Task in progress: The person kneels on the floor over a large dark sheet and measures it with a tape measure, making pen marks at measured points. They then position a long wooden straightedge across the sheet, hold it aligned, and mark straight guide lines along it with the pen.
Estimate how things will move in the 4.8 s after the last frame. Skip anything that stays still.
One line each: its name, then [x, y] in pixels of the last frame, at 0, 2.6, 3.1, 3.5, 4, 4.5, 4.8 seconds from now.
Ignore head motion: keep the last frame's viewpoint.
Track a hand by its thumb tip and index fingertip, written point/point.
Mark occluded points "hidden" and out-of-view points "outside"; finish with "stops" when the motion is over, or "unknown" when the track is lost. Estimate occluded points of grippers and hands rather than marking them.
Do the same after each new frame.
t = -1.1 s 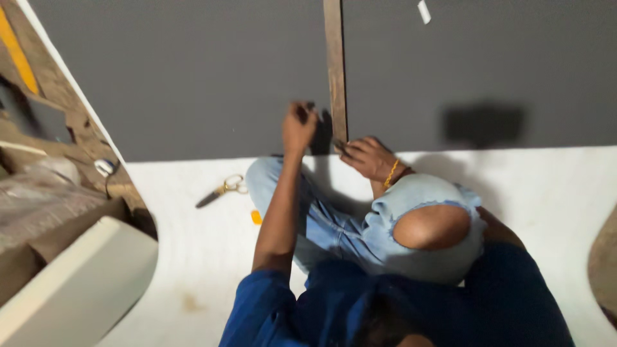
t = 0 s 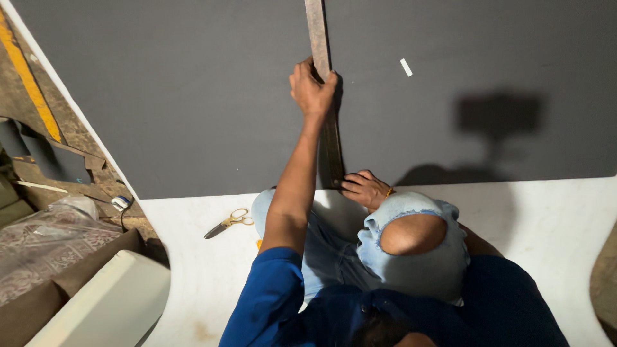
long wooden straightedge: [322, 72] hidden hidden hidden [318, 72] [230, 127] [238, 122]
black pen: hidden [361, 186] [351, 158] [370, 172] [372, 157] [356, 111] [360, 92]
right hand: [362, 203]/[344, 192] [363, 185]/[354, 173] [351, 163]/[346, 152] [364, 183]/[361, 179] [364, 168]/[372, 140] [359, 131]/[352, 114] [361, 121]/[355, 103]

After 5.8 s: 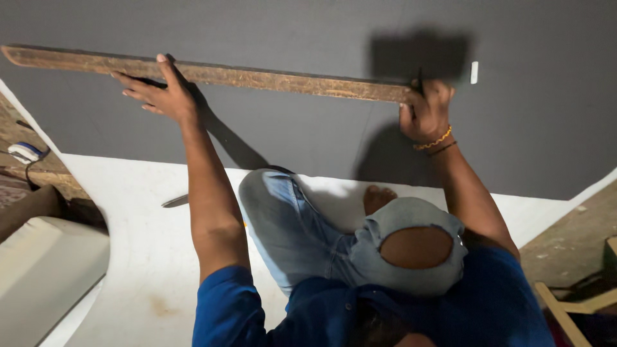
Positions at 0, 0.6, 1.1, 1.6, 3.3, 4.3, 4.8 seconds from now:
long wooden straightedge: [212, 75] [230, 75] [220, 73] [215, 73] [204, 53] [227, 44] outside
black pen: [418, 89] [418, 87] [421, 86] [420, 84] hidden [453, 22] outside
left hand: [164, 58]/[114, 75] [172, 56]/[122, 72] [172, 52]/[117, 69] [194, 70]/[122, 67] [233, 57]/[171, 48] [175, 11]/[96, 19] outside
right hand: [404, 103]/[407, 93] [404, 104]/[408, 86] [407, 98]/[413, 90] [409, 97]/[412, 87] [203, 58]/[210, 58] [436, 66]/[446, 42] outside

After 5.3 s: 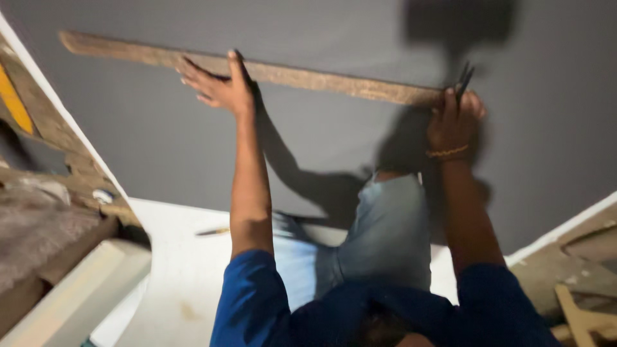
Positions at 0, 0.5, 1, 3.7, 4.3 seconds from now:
long wooden straightedge: [265, 73] [263, 77] [285, 74] [260, 76] [235, 73]
black pen: [462, 87] [461, 96] [477, 87] hidden hidden
left hand: [235, 53]/[182, 58] [229, 60]/[179, 66] [230, 52]/[177, 67] [258, 66]/[204, 53] [249, 81]/[176, 67]
right hand: [435, 106]/[451, 89] [437, 112]/[447, 99] [447, 106]/[463, 93] [153, 48]/[156, 45] [429, 91]/[425, 83]

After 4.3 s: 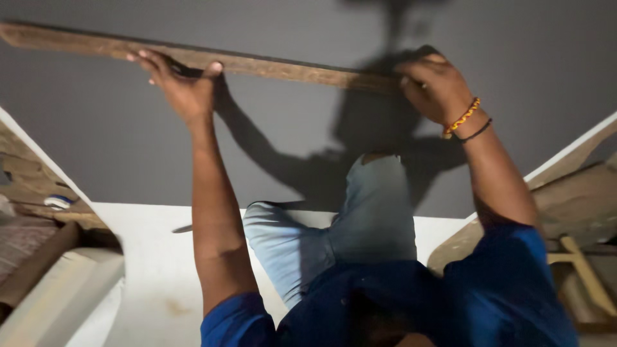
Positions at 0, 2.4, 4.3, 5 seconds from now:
long wooden straightedge: [212, 62] hidden hidden [324, 160]
left hand: [223, 67]/[136, 52] [338, 147]/[320, 128] [395, 206]/[378, 173] [379, 201]/[369, 175]
right hand: [412, 80]/[408, 72] [479, 151]/[495, 142] [395, 88]/[400, 82] [427, 188]/[437, 185]

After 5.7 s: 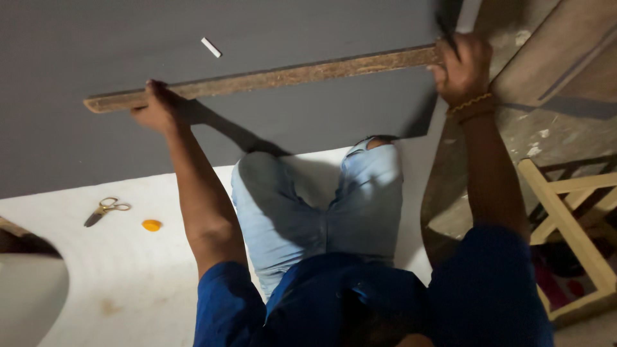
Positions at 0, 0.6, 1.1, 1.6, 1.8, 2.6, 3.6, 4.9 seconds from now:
long wooden straightedge: [275, 77] [286, 66] [297, 65] [295, 63] [294, 63] [278, 63] [280, 68] outside
black pen: [447, 37] [474, 11] hidden hidden hidden [462, 29] [304, 54] hidden
left hand: [150, 79]/[143, 87] [157, 77]/[146, 82] [192, 74]/[175, 89] [204, 67]/[172, 96] [205, 67]/[173, 96] [253, 78]/[184, 76] [252, 84]/[181, 83] outside
right hand: [433, 69]/[441, 47] [454, 47]/[462, 28] [473, 35]/[481, 21] [477, 46]/[477, 38] [475, 48]/[477, 44] [452, 36]/[453, 20] [308, 63]/[304, 52] outside

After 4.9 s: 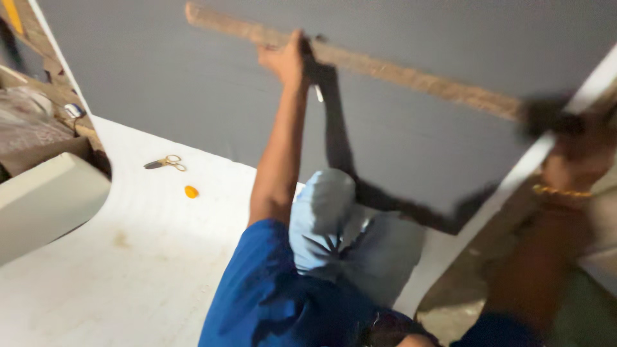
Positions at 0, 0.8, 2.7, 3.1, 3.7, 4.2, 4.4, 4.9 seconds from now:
long wooden straightedge: [376, 67] [404, 4] [401, 17] [400, 10] [396, 7] [397, 21] [382, 13] [392, 21]
left hand: [298, 28]/[273, 26] outside outside outside [347, 0]/outside [331, 7]/[287, 2] [331, 1]/outside outside
right hand: [564, 136]/[575, 121] outside unknown

